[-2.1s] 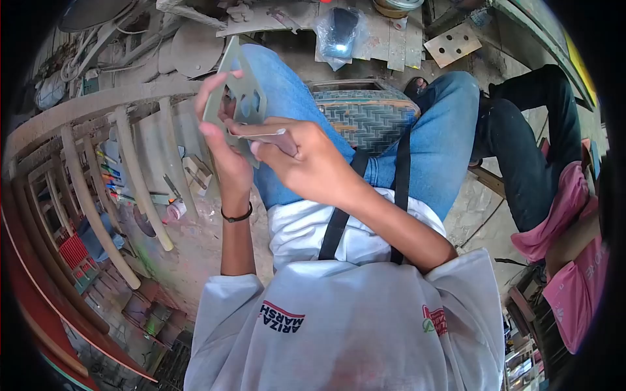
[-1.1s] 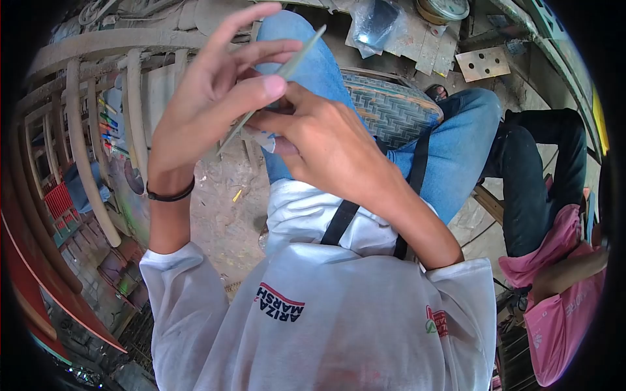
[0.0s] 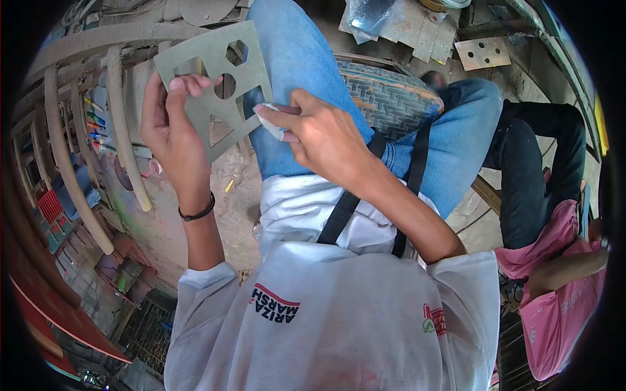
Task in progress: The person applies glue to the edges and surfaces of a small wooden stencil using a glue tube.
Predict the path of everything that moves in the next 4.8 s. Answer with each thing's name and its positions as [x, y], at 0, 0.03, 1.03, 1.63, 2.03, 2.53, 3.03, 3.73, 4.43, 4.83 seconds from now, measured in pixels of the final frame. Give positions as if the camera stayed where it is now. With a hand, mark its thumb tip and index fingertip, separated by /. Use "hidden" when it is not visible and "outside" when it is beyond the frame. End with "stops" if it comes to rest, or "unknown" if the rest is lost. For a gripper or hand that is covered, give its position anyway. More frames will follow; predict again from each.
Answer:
grey-green wooden stencil with shape cutouts: [219, 88] [218, 88] [227, 92] [239, 59] [249, 53] [235, 55] [257, 44] [209, 75] [240, 86] [239, 84]
folded piece of sandpaper: [272, 122] [271, 123] [267, 138] [285, 120] [280, 127] [264, 133] [268, 105] [215, 132] [256, 89] [250, 95]
left hand: [176, 80]/[190, 69] [173, 81]/[190, 74] [198, 86]/[212, 67] [170, 40]/[237, 14] [187, 29]/[262, 20] [189, 18]/[249, 24] [220, 36]/[252, 23] [160, 99]/[163, 45] [209, 69]/[226, 28] [209, 69]/[229, 26]
right hand: [278, 141]/[258, 118] [278, 140]/[258, 117] [280, 148]/[253, 132] [300, 132]/[262, 105] [302, 136]/[253, 110] [282, 141]/[242, 124] [283, 116]/[247, 91] [252, 132]/[186, 100] [262, 113]/[249, 74] [259, 110]/[240, 80]

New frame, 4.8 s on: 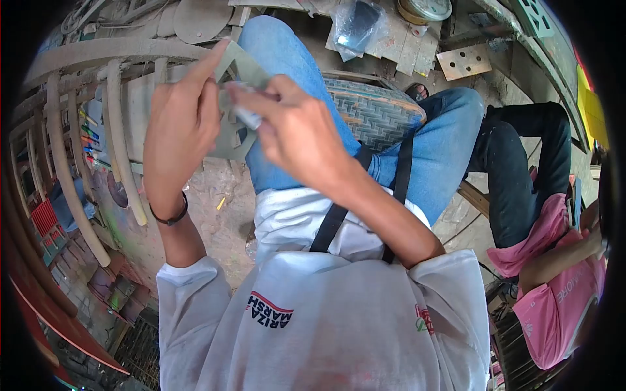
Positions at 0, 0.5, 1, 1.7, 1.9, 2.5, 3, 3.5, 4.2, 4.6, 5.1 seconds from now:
grey-green wooden stencil with shape cutouts: [237, 102] [226, 99] [222, 106] [236, 101] [235, 100] [236, 101] [232, 99] [262, 101] [227, 89] [243, 57] [247, 56]
folded piece of sandpaper: [246, 111] [262, 88] [268, 106] [275, 106] [279, 99] [292, 90] [334, 71] [296, 120] [273, 122] [262, 118] [265, 126]
left hand: [210, 87]/[228, 47] [196, 111]/[202, 78] [219, 61]/[223, 75] [237, 52]/[234, 71] [237, 50]/[233, 74] [235, 52]/[232, 72] [215, 75]/[222, 86] [218, 121]/[216, 77] [211, 74]/[220, 50] [230, 43]/[242, 24] [230, 38]/[241, 20]
right hand: [254, 125]/[237, 97] [285, 104]/[250, 72] [276, 118]/[259, 90] [288, 112]/[268, 89] [295, 107]/[272, 82] [311, 98]/[275, 77] [328, 82]/[318, 45] [298, 133]/[276, 102] [289, 130]/[257, 108] [274, 123]/[243, 108] [278, 121]/[255, 105]

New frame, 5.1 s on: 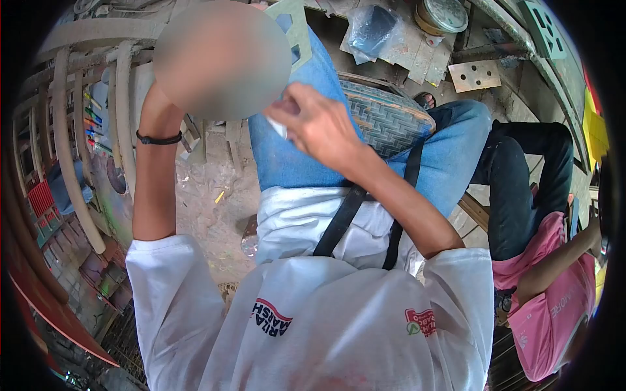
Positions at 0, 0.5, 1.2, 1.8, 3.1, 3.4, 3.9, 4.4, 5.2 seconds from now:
grey-green wooden stencil with shape cutouts: [268, 49] [271, 50] [245, 60] [245, 71] [239, 103] [234, 121] [255, 91] [265, 95] [268, 94]
folded piece of sandpaper: [279, 121] [273, 118] [291, 105] [292, 113] [293, 119] [288, 119] [326, 90] [319, 100] [319, 99]
left hand: [254, 28]/[266, 12] [243, 32]/[250, 17] [207, 67]/[215, 41] [227, 61]/[237, 59] [129, 125]/[211, 94] [227, 97]/[236, 103] [228, 82]/[246, 71] [247, 100]/[263, 80] [253, 102]/[267, 84]
right hand: [293, 117]/[272, 99] [279, 124]/[262, 103] [295, 113]/[278, 99] [306, 125]/[276, 102] [303, 127]/[288, 111] [304, 126]/[280, 110] [308, 93]/[291, 73] [312, 94]/[295, 71] [313, 99]/[298, 73]

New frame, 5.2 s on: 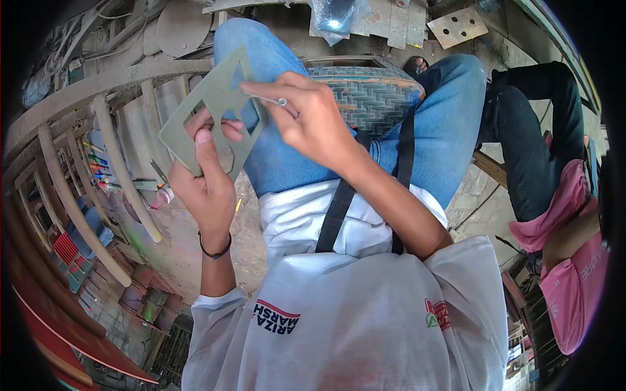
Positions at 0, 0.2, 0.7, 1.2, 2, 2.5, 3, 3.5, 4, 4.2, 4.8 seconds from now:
grey-green wooden stencil with shape cutouts: [217, 117] [214, 118] [209, 120] [218, 141] [260, 82] [240, 84] [240, 86] [253, 70] [254, 66] [278, 56] [290, 72]
folded piece of sandpaper: [274, 102] [263, 110] [259, 101] [322, 50] [336, 76] [318, 103] [336, 115] [291, 100] [306, 91] [325, 75] [338, 75]
left hand: [203, 131]/[215, 106] [196, 129]/[208, 105] [186, 125]/[198, 109] [171, 121]/[195, 107] [146, 115]/[228, 57] [181, 84]/[235, 52] [189, 86]/[228, 63] [216, 78]/[239, 52] [258, 95]/[235, 58] [276, 96]/[258, 59] [231, 162]/[269, 92]
right hand: [269, 103]/[243, 85] [276, 113]/[245, 91] [270, 109]/[237, 85] [292, 73]/[286, 34] [319, 100]/[315, 55] [328, 120]/[295, 89] [337, 135]/[304, 109] [308, 112]/[276, 80] [290, 102]/[279, 100] [306, 85]/[307, 92] [316, 88]/[307, 91]

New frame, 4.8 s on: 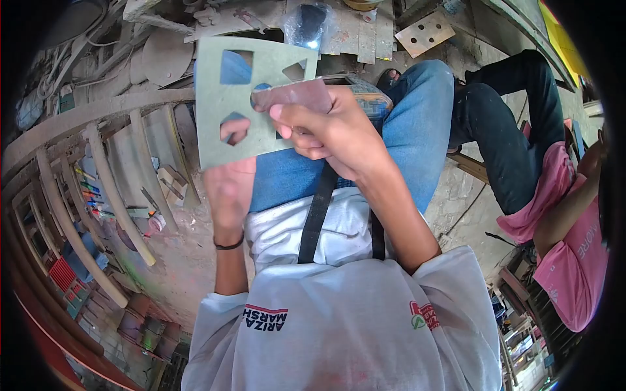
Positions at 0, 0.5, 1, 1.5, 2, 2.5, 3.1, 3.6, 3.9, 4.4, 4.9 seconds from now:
grey-green wooden stencil with shape cutouts: [252, 100] [213, 148] [201, 126] [200, 129] [218, 132] [225, 95] [232, 88] [225, 114] [203, 144] [177, 128] [188, 118]
folded piece of sandpaper: [293, 98] [256, 117] [226, 136] [236, 154] [253, 136] [248, 127] [250, 103] [254, 77] [245, 129] [229, 120] [216, 126]
left hand: [206, 181]/[238, 119] [157, 118]/[222, 103] [184, 151]/[193, 98] [203, 165]/[197, 121] [219, 169]/[212, 135] [212, 103]/[224, 73] [237, 73]/[250, 55] [197, 133]/[207, 117] [187, 154]/[153, 128] [143, 131]/[140, 106] [167, 102]/[172, 90]
right hand: [275, 112]/[268, 115] [278, 158]/[242, 151] [249, 145]/[215, 129] [225, 167]/[214, 167] [240, 133]/[236, 141] [241, 130]/[225, 122] [270, 86]/[241, 77] [249, 94]/[227, 77] [237, 140]/[217, 121] [233, 128]/[206, 119] [227, 126]/[204, 118]

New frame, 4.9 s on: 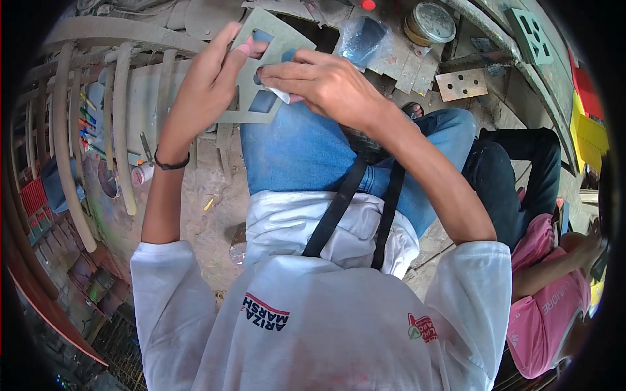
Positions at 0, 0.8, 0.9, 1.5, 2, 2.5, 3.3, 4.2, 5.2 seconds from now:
grey-green wooden stencil with shape cutouts: [258, 72] [244, 83] [247, 93] [279, 73] [284, 69] [289, 70] [290, 68] [286, 67] [294, 66]
folded piece of sandpaper: [280, 93] [286, 102] [289, 106] [293, 112] [311, 84] [349, 64] [323, 65] [312, 73] [308, 81]
left hand: [247, 47]/[253, 38] [227, 99]/[240, 89] [236, 112]/[244, 102] [269, 70]/[273, 65] [303, 35]/[312, 28] [313, 37]/[316, 50] [306, 27]/[313, 40] [300, 21]/[298, 37] [295, 26]/[296, 38]
right hand: [289, 97]/[272, 80] [264, 104]/[260, 106] [276, 102]/[272, 98] [275, 121]/[269, 107] [316, 85]/[306, 73] [342, 82]/[325, 59] [332, 80]/[314, 48] [296, 85]/[282, 69] [299, 80]/[293, 55]

